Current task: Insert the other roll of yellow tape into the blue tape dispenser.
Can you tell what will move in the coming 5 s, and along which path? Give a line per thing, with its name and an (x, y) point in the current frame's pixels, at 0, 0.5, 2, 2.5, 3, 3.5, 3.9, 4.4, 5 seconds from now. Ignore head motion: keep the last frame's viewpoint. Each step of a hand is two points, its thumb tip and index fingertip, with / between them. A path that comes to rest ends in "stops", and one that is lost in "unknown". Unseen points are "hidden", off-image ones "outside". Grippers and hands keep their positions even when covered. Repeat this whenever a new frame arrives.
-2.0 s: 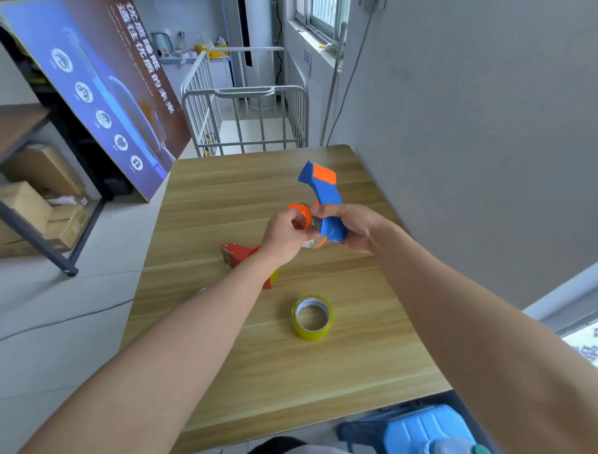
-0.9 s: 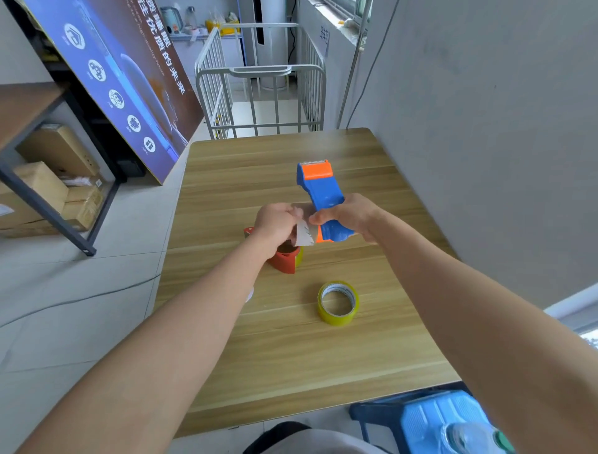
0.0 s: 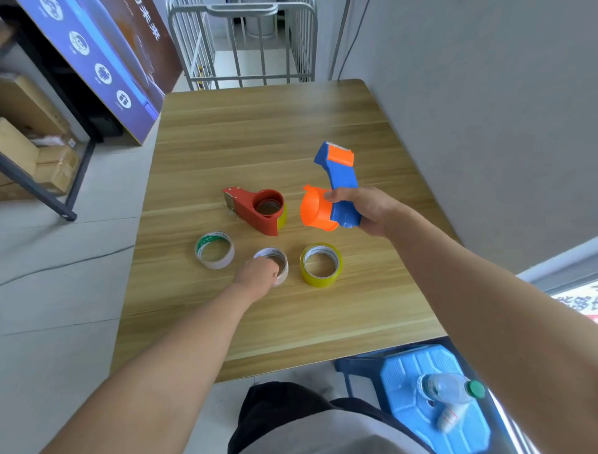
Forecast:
blue and orange tape dispenser: (336, 187) (356, 198) (337, 129) (298, 122) (274, 119) (269, 121) (267, 121) (283, 128) (270, 134)
yellow tape roll: (320, 265) (323, 265) (279, 160) (257, 148) (247, 148) (245, 152) (247, 155) (251, 148) (240, 168)
left hand: (265, 278)/(265, 283) (315, 257)/(300, 265) (283, 157)/(285, 154) (253, 120)/(253, 127) (243, 111)/(235, 137) (235, 105)/(247, 148) (245, 110)/(258, 151) (257, 117)/(268, 146) (268, 123)/(276, 159)
right hand: (323, 200)/(326, 196) (344, 212)/(343, 207) (323, 150)/(322, 141) (283, 153)/(290, 141) (261, 152)/(266, 138) (253, 148)/(262, 136) (252, 148)/(263, 132) (280, 101)/(251, 125) (264, 136)/(229, 144)

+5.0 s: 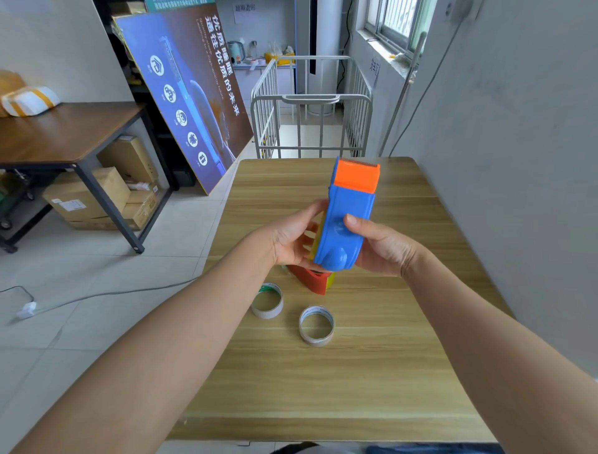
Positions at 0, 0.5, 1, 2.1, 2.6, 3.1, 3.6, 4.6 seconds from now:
blue and orange tape dispenser: (346, 215) (355, 208) (326, 244) (320, 246) (315, 250) (315, 258) (319, 254) (379, 292)
yellow tape roll: (318, 239) (327, 229) (320, 217) (318, 218) (311, 223) (306, 231) (326, 254) (371, 307)
left hand: (343, 205)/(341, 230) (344, 206)/(340, 219) (313, 224)/(321, 204) (318, 225)/(324, 207) (314, 224)/(316, 213) (309, 214)/(309, 213) (306, 227)/(310, 221) (296, 212)/(299, 206)
right hand: (344, 219)/(309, 218) (355, 212)/(328, 216) (333, 270)/(320, 249) (330, 275)/(318, 257) (326, 280)/(313, 265) (323, 281)/(307, 260) (321, 288)/(316, 275) (372, 303)/(377, 317)

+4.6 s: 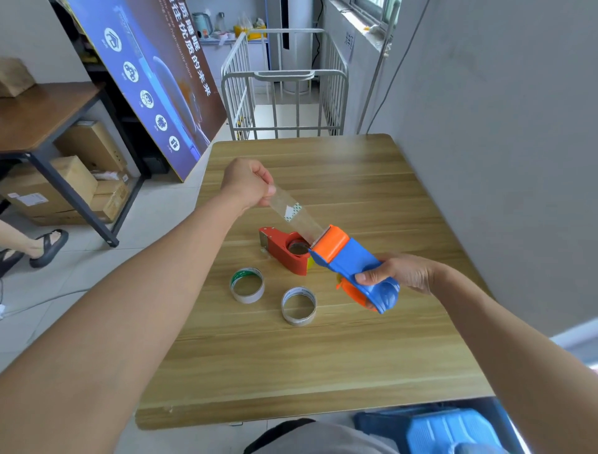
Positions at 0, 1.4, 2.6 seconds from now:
blue and orange tape dispenser: (355, 269) (371, 248) (371, 243)
yellow tape roll: (348, 284) hidden (398, 254)
left hand: (269, 192)/(272, 186) (347, 257)/(349, 255) (343, 274)/(345, 269)
right hand: (349, 279)/(354, 293) (362, 257)/(374, 264) (366, 256)/(379, 245)

